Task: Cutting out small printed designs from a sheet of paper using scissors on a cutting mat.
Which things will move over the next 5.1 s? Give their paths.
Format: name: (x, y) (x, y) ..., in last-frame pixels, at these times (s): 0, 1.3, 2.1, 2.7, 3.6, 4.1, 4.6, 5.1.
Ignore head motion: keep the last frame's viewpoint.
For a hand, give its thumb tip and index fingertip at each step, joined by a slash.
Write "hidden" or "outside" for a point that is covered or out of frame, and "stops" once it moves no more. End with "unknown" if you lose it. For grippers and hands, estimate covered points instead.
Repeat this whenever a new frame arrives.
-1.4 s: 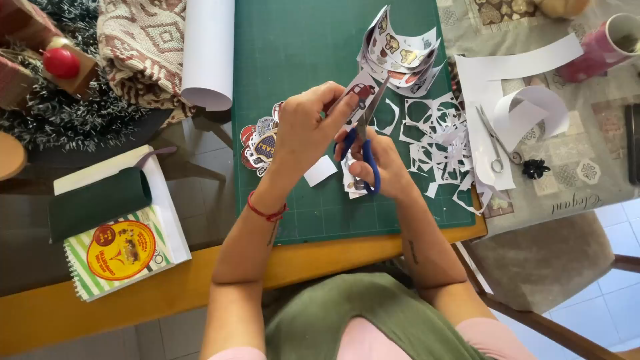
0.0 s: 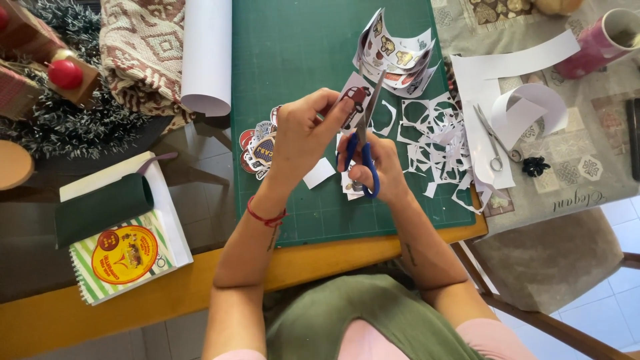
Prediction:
blue-handled scissors: (362, 138) (366, 137) (369, 135) (375, 133) (366, 135) (360, 135) (357, 136) (349, 138)
red car paper cutout: (356, 99) (364, 113) (362, 114) (374, 126) (355, 121) (342, 115) (336, 113) (326, 107)
left hand: (347, 102)/(348, 110) (356, 114)/(359, 123) (360, 115)/(357, 119) (363, 114)/(366, 125) (350, 107)/(350, 120) (337, 97)/(342, 111) (334, 97)/(336, 110) (325, 94)/(329, 109)
right hand: (344, 179)/(338, 154) (358, 180)/(343, 154) (351, 176)/(348, 155) (357, 177)/(359, 168) (351, 179)/(346, 154) (342, 176)/(342, 157) (337, 181)/(340, 161) (332, 183)/(336, 166)

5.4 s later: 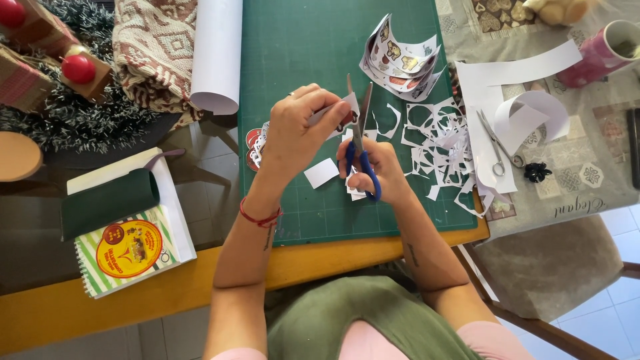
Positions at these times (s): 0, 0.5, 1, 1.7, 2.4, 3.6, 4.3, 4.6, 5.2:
blue-handled scissors: (358, 142) (365, 140) (362, 140) (368, 137) (366, 138) (358, 139) (366, 138) stops
red car paper cutout: (339, 115) (349, 121) (342, 115) (348, 101) (346, 102) (339, 95) (351, 105) (356, 105) (351, 102)
left hand: (346, 104)/(344, 116) (352, 107)/(353, 117) (346, 106)/(347, 114) (354, 111)/(347, 133) (347, 101)/(339, 132) (336, 95)/(329, 126) (351, 103)/(337, 133) (355, 106)/(347, 132) (350, 102)/(339, 131)
right hand: (343, 185)/(337, 160) (352, 181)/(341, 156) (347, 187)/(342, 162) (351, 173)/(349, 154) (350, 175)/(344, 153) (340, 182)/(343, 165) (352, 184)/(340, 153) (361, 180)/(344, 152) (350, 179)/(346, 157)

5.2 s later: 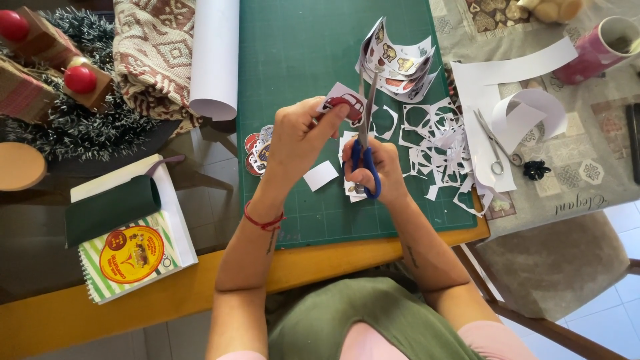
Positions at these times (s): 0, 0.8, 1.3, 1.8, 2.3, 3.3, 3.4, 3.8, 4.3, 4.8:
left hand: (344, 105)/(334, 133) (330, 96)/(327, 128) (334, 100)/(328, 125) (336, 101)/(332, 127) (333, 100)/(326, 128) (342, 105)/(334, 128) (343, 106)/(335, 129) (344, 107)/(340, 129) (339, 105)/(329, 129) (337, 102)/(343, 117)
right hand: (346, 181)/(343, 159) (338, 180)/(342, 165) (336, 183)/(334, 165) (341, 182)/(336, 160) (337, 183)/(338, 165) (337, 185)/(333, 160) (338, 182)/(334, 158) (340, 180)/(338, 159) (334, 183)/(338, 166) (338, 176)/(341, 161)

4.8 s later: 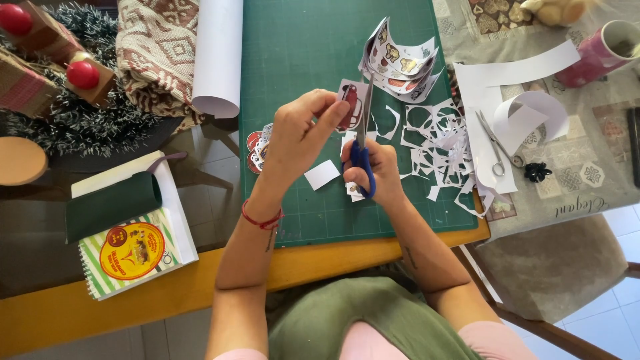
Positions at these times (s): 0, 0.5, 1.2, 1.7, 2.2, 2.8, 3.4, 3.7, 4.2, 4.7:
red car paper cutout: (351, 106) (350, 108) (348, 110) (344, 110) (354, 117) (362, 128) (354, 124) (362, 129) (357, 126) (341, 127)
left hand: (341, 101)/(347, 116) (343, 102)/(349, 113) (343, 105)/(346, 115) (338, 104)/(342, 114) (351, 112)/(351, 123) (355, 116)/(358, 129) (347, 115)/(350, 128) (358, 117)/(358, 135) (351, 116)/(349, 135) (343, 118)/(334, 136)
right hand: (340, 175)/(343, 160) (339, 183)/(336, 159) (341, 185)/(337, 162) (336, 184)/(338, 166) (347, 190)/(335, 160) (358, 189)/(345, 165) (352, 187)/(347, 167) (361, 188)/(347, 164) (356, 186)/(345, 165) (347, 190)/(341, 169)

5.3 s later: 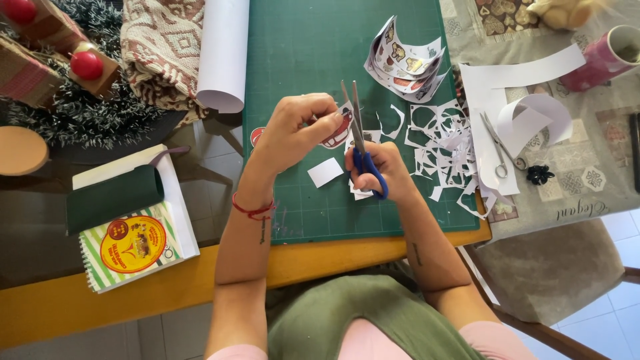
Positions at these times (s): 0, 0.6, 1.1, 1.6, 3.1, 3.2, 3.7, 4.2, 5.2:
blue-handled scissors: (359, 142) (368, 135) (373, 139) (371, 140) (369, 141) (368, 142) (364, 141) (365, 141) (358, 144)
red car paper cutout: (338, 126) (349, 105) (360, 119) (353, 117) (351, 114) (349, 113) (344, 104) (350, 96) (355, 94)
left hand: (338, 117)/(331, 132) (361, 100)/(356, 123) (369, 115)/(369, 128) (367, 115)/(362, 130) (362, 108)/(346, 131) (360, 106)/(346, 131) (361, 116)/(346, 127) (351, 111)/(344, 123) (348, 101)/(346, 116)
right hand: (351, 188)/(349, 171) (348, 176)/(348, 159) (359, 183)/(352, 159) (360, 187)/(347, 158) (363, 184)/(343, 159) (361, 185)/(343, 160) (353, 185)/(343, 163) (351, 182)/(346, 162) (342, 187)/(340, 166)

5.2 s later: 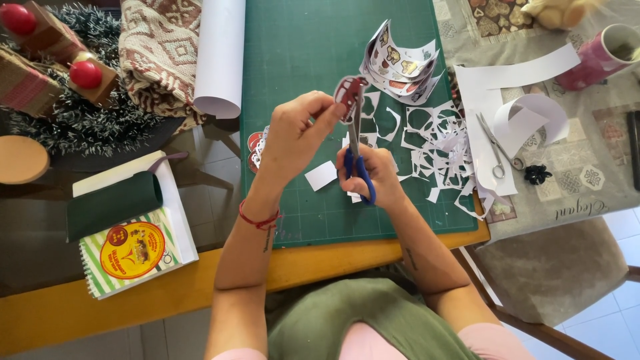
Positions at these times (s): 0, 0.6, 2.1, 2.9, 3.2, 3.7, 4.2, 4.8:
blue-handled scissors: (354, 146) (355, 146) (366, 139) (366, 144) (369, 144) (369, 141) (361, 132) (390, 108)
red car paper cutout: (349, 97) (353, 104) (362, 107) (360, 121) (365, 123) (357, 116) (349, 107) (276, 127)
left hand: (342, 104)/(340, 119) (342, 109)/(341, 123) (356, 118)/(350, 132) (358, 120)/(348, 136) (363, 122)/(357, 139) (358, 117)/(350, 130) (349, 106)/(343, 117) (278, 131)/(269, 127)
right hand: (338, 189)/(337, 168) (345, 194)/(335, 166) (353, 182)/(346, 161) (360, 188)/(346, 165) (364, 186)/(347, 160) (354, 185)/(347, 160) (341, 167)/(345, 156) (375, 115)/(368, 123)

